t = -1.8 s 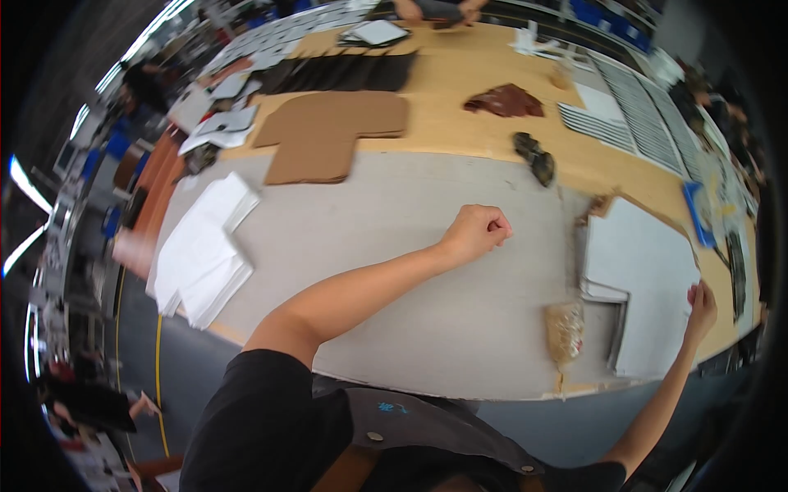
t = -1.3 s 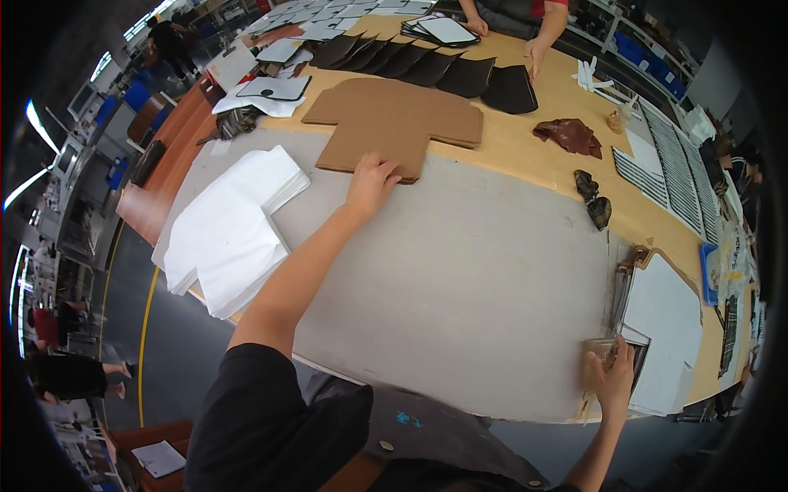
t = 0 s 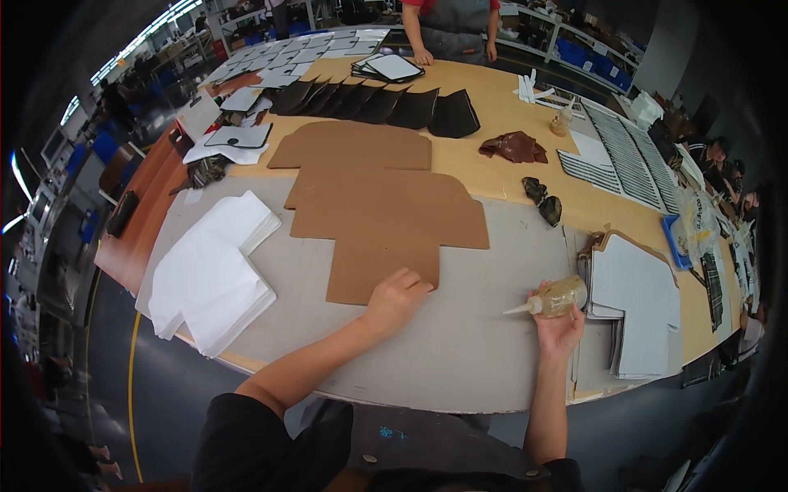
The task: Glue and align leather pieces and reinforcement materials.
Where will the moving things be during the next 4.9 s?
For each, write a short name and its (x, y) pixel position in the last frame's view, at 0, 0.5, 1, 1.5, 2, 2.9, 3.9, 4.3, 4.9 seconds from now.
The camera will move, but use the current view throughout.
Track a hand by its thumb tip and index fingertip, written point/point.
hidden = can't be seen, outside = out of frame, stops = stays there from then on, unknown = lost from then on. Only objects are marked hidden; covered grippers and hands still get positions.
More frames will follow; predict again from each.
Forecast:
brown T-shaped leather piece: (388, 223) (433, 291) (430, 301) (431, 309) stops
clear glue squeeze bottle: (558, 298) (561, 267) (449, 213) (561, 263) (584, 287) (583, 281) (587, 290) (601, 288) (591, 281)
dark crumpled rag: (542, 200) (542, 200) (542, 200) (542, 200) (547, 208) (502, 283) (531, 282) (558, 248) (510, 207)
left hand: (426, 293)/(426, 288) (489, 376)/(491, 369) (402, 316)/(403, 305) (453, 245)/(459, 239) (534, 208)/(546, 203) (502, 254)/(511, 253) (535, 248)/(526, 269) (546, 215)/(537, 227) (523, 188)/(517, 162)
right hand: (576, 305)/(566, 282) (582, 271)/(574, 254) (468, 210)/(465, 204) (580, 272)/(567, 256) (601, 303)/(585, 277) (578, 279)/(579, 267) (592, 307)/(592, 280) (604, 300)/(598, 281) (606, 299)/(599, 277)

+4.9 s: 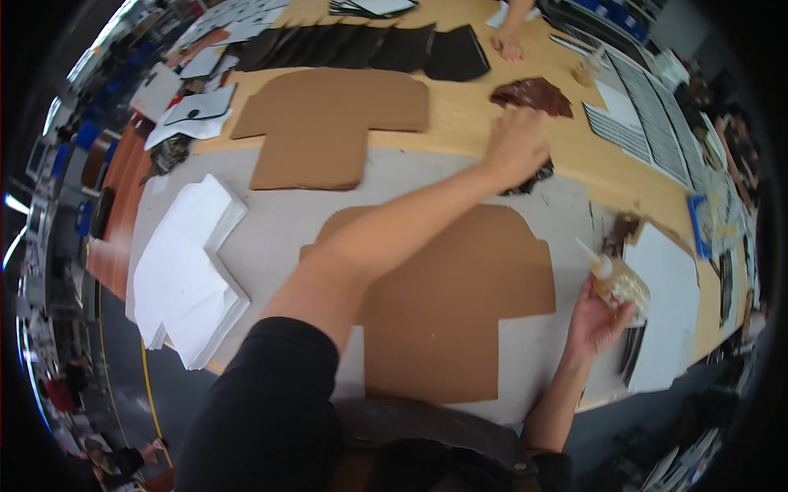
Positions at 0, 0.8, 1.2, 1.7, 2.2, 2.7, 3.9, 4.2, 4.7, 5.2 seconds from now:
clear glue squeeze bottle: (619, 287) (408, 180) (348, 190) (339, 194) (340, 195) (363, 189) (476, 206) (524, 252) (510, 223) (498, 208)
left hand: (549, 154)/(543, 121) (363, 307)/(356, 286) (369, 314)/(363, 288) (370, 315)/(364, 288) (369, 314)/(364, 288) (367, 313)/(362, 287) (334, 294)/(338, 272) (326, 277)/(330, 255) (327, 271)/(330, 250) (339, 296)/(340, 273)
right hand: (631, 306)/(626, 276) (408, 188)/(417, 162) (329, 206)/(348, 168) (316, 221)/(345, 163) (326, 218)/(343, 175) (340, 211)/(371, 156) (488, 188)/(475, 180) (542, 246)/(524, 230) (532, 214)/(512, 202) (521, 200)/(505, 189)

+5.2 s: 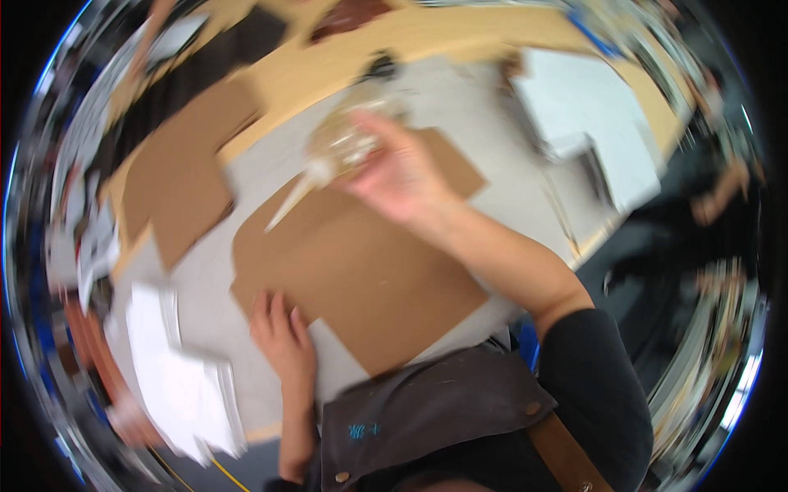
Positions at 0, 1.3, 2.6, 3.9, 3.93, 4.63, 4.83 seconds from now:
clear glue squeeze bottle: (348, 138) (233, 176) (266, 145) (399, 71) (402, 68) (454, 75) (466, 80)
left hand: (293, 313)/(278, 295) (320, 320)/(300, 297) (311, 324)/(295, 301) (293, 333)/(281, 309) unknown
right hand: (361, 114)/(346, 115) (231, 207)/(220, 142) (256, 177)/(251, 111) (380, 86)/(399, 37) (382, 83)/(402, 36) (435, 83)/(453, 54) (448, 87)/(465, 61)

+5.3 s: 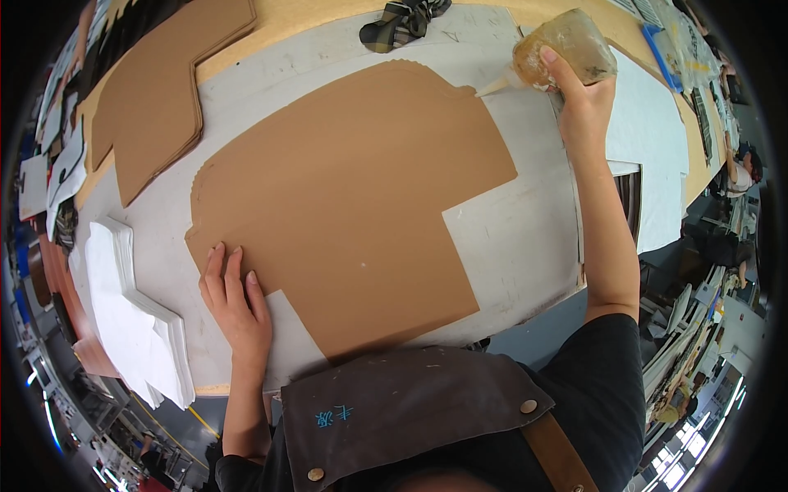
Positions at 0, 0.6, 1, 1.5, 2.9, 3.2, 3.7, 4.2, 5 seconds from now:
clear glue squeeze bottle: (563, 53) (589, 108) (601, 146) (597, 171) (546, 172) (552, 192) (559, 233) (340, 97) (209, 161)
left hand: (243, 276)/(235, 250) (242, 271)/(235, 245) (243, 267)/(235, 244) (243, 267)/(234, 242) (247, 264)/(238, 240) (246, 261)/(237, 238) (244, 254)/(234, 231) (267, 280)/(245, 260) (265, 297)/(245, 281)
right hand: (543, 53)/(562, 37) (572, 107)/(594, 86) (592, 143)/(610, 124) (595, 168)/(601, 152) (540, 175)/(546, 143) (545, 198)/(549, 165) (557, 235)/(559, 200) (347, 92)/(335, 72) (197, 172)/(205, 140)

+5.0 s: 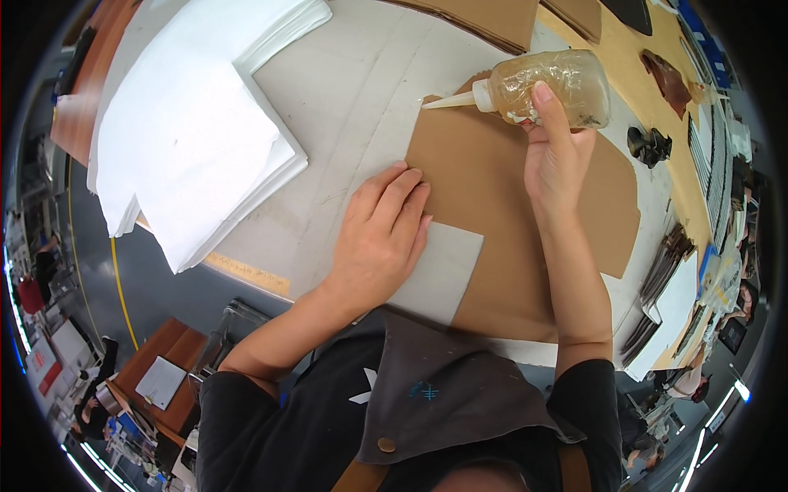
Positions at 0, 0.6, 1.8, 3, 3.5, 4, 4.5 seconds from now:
clear glue squeeze bottle: (545, 91) (516, 157) (599, 256) (545, 347) (564, 357) (600, 357) (615, 348)
left hand: (416, 216)/(423, 188) (352, 175)/(372, 150) (402, 193)/(427, 181) (392, 175)/(429, 164) (387, 170)/(427, 160) (373, 168)/(414, 156) (362, 166)/(406, 154)
right hand: (540, 88)/(546, 71) (508, 141)/(516, 116) (550, 226)/(609, 177) (508, 324)/(563, 267) (526, 343)/(590, 293) (563, 346)/(619, 313) (588, 342)/(630, 315)

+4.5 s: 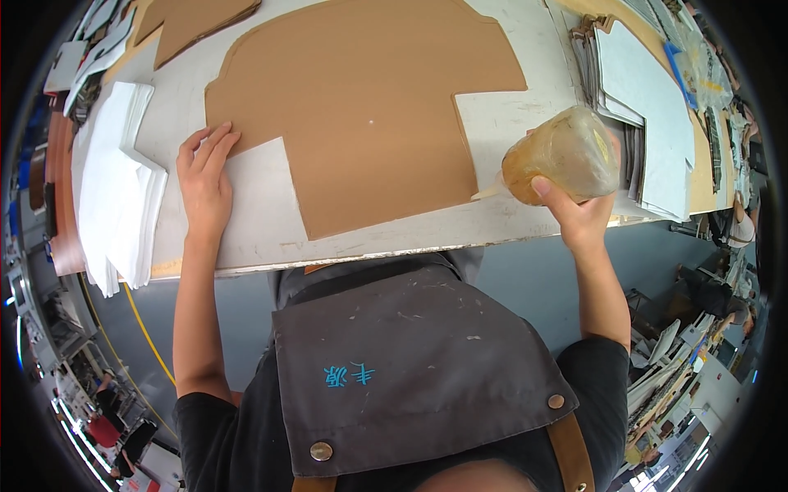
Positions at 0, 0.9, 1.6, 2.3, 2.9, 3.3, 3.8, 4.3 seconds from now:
clear glue squeeze bottle: (558, 159) (559, 105) (460, 60) (565, 122) (340, 106) (340, 106) (340, 106) hidden
white T-shaped reinforcement sheet: (116, 184) (116, 184) (116, 184) (116, 184) (108, 200) (105, 200) (100, 203) (120, 183)
left hand: (212, 162)/(231, 134) (212, 165)/(232, 135) (219, 167)/(237, 137) (235, 166)/(242, 137) (158, 174)/(155, 172) (130, 155)/(130, 154) (135, 166)/(129, 159) (103, 209)/(107, 209)
right hand: (528, 181)/(570, 120) (551, 109)/(562, 87) (469, 75)/(482, 51) (580, 107)/(590, 80) (185, 138)/(194, 136) (171, 276)/(159, 271) (138, 160)/(134, 148) (114, 144)/(124, 134)

